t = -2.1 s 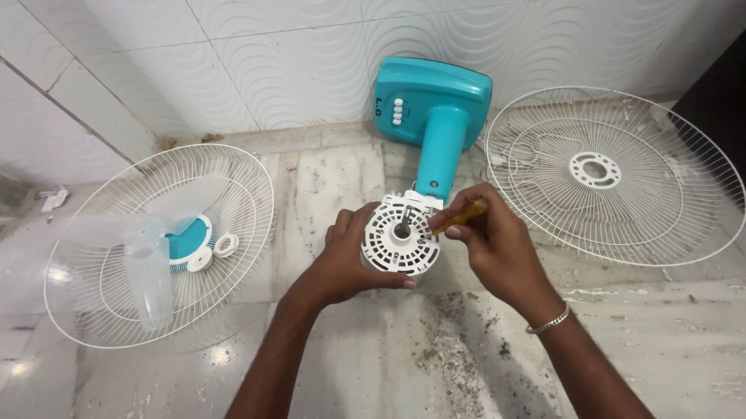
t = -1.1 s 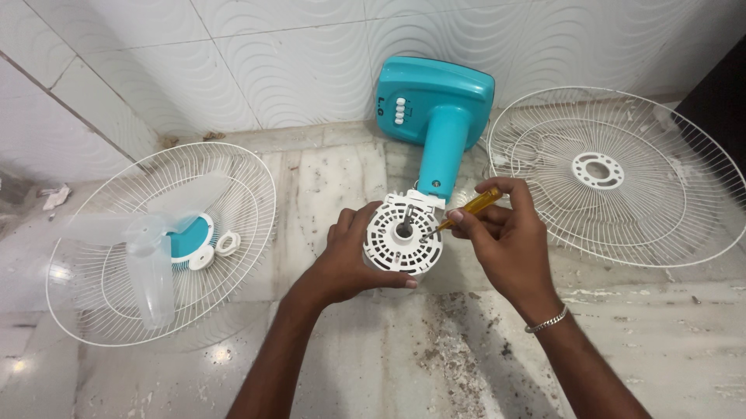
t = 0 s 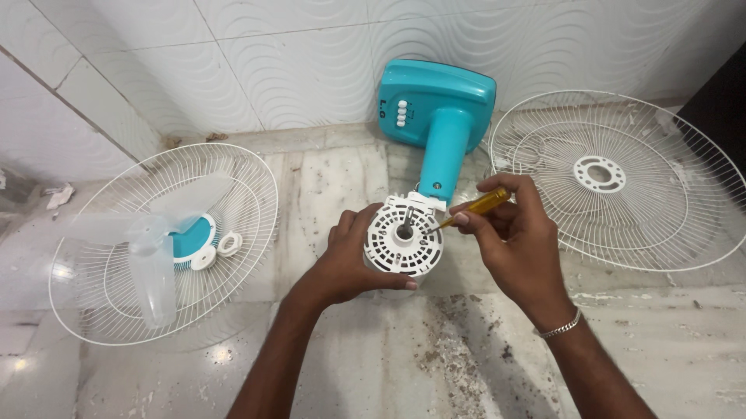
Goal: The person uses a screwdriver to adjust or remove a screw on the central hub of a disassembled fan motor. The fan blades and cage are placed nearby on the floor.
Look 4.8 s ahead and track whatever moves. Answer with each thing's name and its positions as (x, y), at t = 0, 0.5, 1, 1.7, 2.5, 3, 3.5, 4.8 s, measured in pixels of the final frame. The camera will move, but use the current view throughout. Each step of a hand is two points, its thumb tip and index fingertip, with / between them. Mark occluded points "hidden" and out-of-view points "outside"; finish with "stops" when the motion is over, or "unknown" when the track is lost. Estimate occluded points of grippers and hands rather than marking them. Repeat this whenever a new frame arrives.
yellow-handled screwdriver: (467, 212) (462, 214) (458, 215) (466, 214) (459, 216) (449, 228) (465, 214) (452, 217)
right hand: (465, 215)/(482, 186) (454, 218)/(474, 195) (448, 220)/(469, 196) (462, 219)/(475, 196) (450, 223)/(466, 201) (452, 235)/(447, 217) (461, 220)/(473, 201) (446, 227)/(458, 207)

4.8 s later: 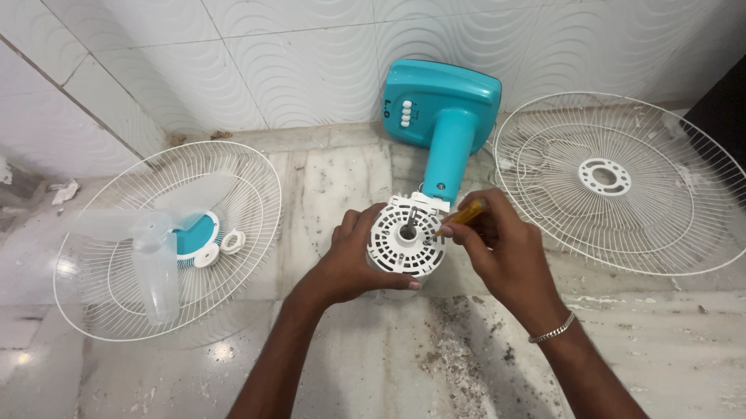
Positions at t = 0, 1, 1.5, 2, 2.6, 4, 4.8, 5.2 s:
yellow-handled screwdriver: (457, 219) (466, 217) (459, 220) (471, 215) (466, 214) (474, 210) (468, 212) (462, 217)
right hand: (450, 228)/(462, 208) (460, 224)/(471, 205) (456, 227)/(459, 210) (470, 222)/(472, 204) (459, 218)/(478, 203) (469, 219)/(474, 196) (460, 214)/(476, 206) (446, 222)/(467, 204)

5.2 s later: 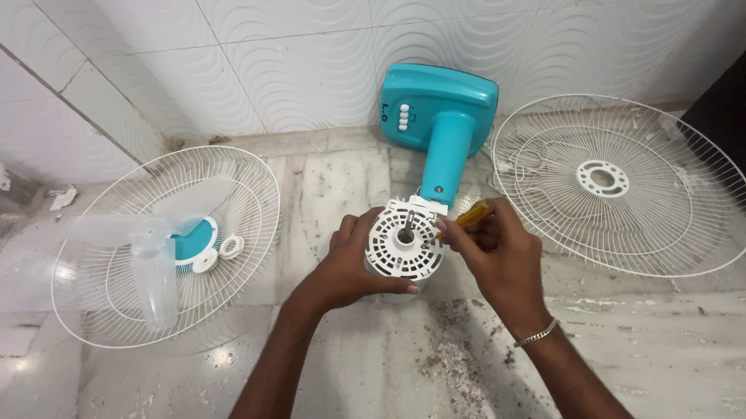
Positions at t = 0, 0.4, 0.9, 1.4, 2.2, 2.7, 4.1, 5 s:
yellow-handled screwdriver: (462, 221) (459, 230) (470, 216) (465, 218) (464, 221) (451, 235) (462, 222) (465, 218)
right hand: (446, 227)/(466, 208) (451, 239)/(453, 226) (460, 222)/(472, 211) (447, 225)/(469, 215) (445, 224)/(469, 216) (443, 243)/(443, 230) (441, 230)/(467, 221) (459, 231)/(465, 219)

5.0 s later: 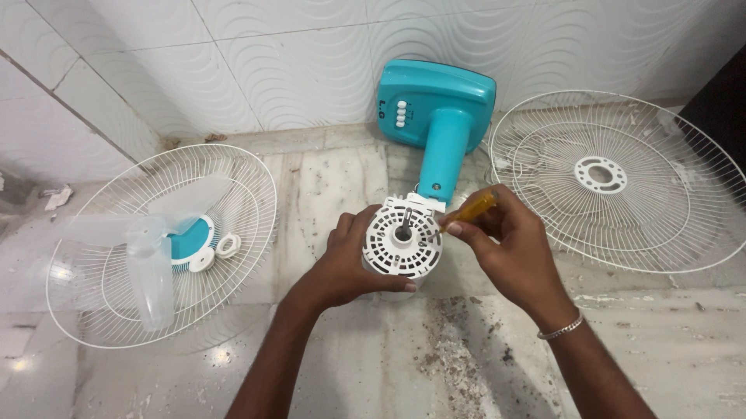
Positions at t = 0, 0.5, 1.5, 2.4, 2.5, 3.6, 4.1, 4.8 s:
yellow-handled screwdriver: (463, 214) (459, 216) (462, 225) (565, 256) (566, 247) (524, 284) stops
right hand: (457, 228)/(464, 215) (442, 226)/(461, 214) (456, 231)/(454, 220) (571, 250)/(570, 241) (562, 251)/(561, 243) (512, 279)/(537, 280) (487, 232)/(498, 225) (426, 251)/(433, 241)

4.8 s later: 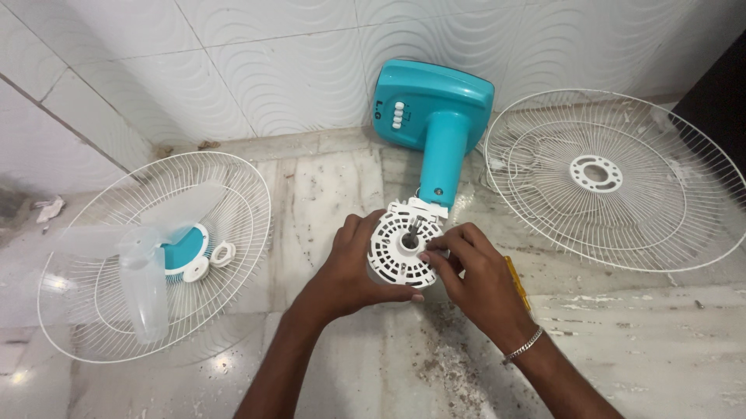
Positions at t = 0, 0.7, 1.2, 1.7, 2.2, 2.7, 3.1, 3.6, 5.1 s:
small metal screw: (427, 248) (429, 248) (445, 235) (501, 237) (615, 266) (697, 285) (694, 304) (683, 304) hidden
right hand: (425, 258)/(432, 247) (429, 261)/(434, 251) (451, 239)/(447, 238) (512, 240)/(508, 231) (622, 274)/(617, 261) (710, 283)/(719, 278) (695, 308)/(699, 306) (685, 309)/(693, 307) (556, 270)/(561, 266)

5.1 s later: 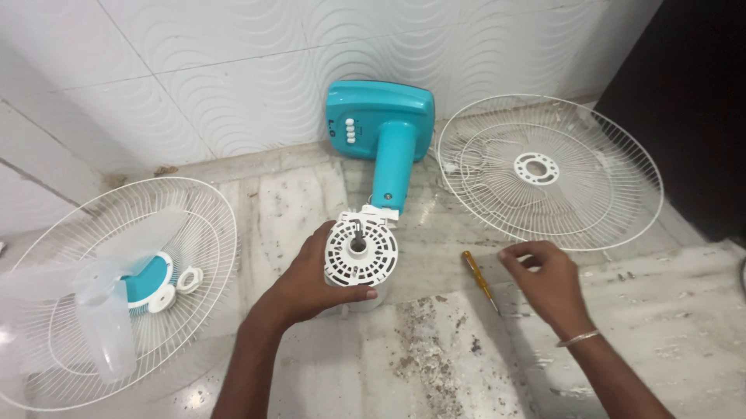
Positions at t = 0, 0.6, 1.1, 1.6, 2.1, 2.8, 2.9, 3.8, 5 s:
yellow-handled screwdriver: (481, 282) (469, 266) (478, 247) (447, 211) (402, 218) (386, 243) (386, 242) (379, 250) (388, 243)
left hand: (375, 298)/(339, 219) (373, 299)/(349, 225) (376, 297)/(351, 223) (377, 297)/(355, 227) (375, 298)/(351, 221) (371, 304)/(340, 222) (371, 303)/(342, 222) (372, 304)/(349, 227) (372, 304)/(347, 226)
right hand: (502, 258)/(507, 254) (465, 272)/(474, 259) (473, 245)/(479, 235) (453, 208)/(468, 195) (419, 217)/(427, 202) (395, 244)/(405, 227) (394, 245)/(406, 226) (380, 264)/(380, 246) (392, 242)/(403, 231)

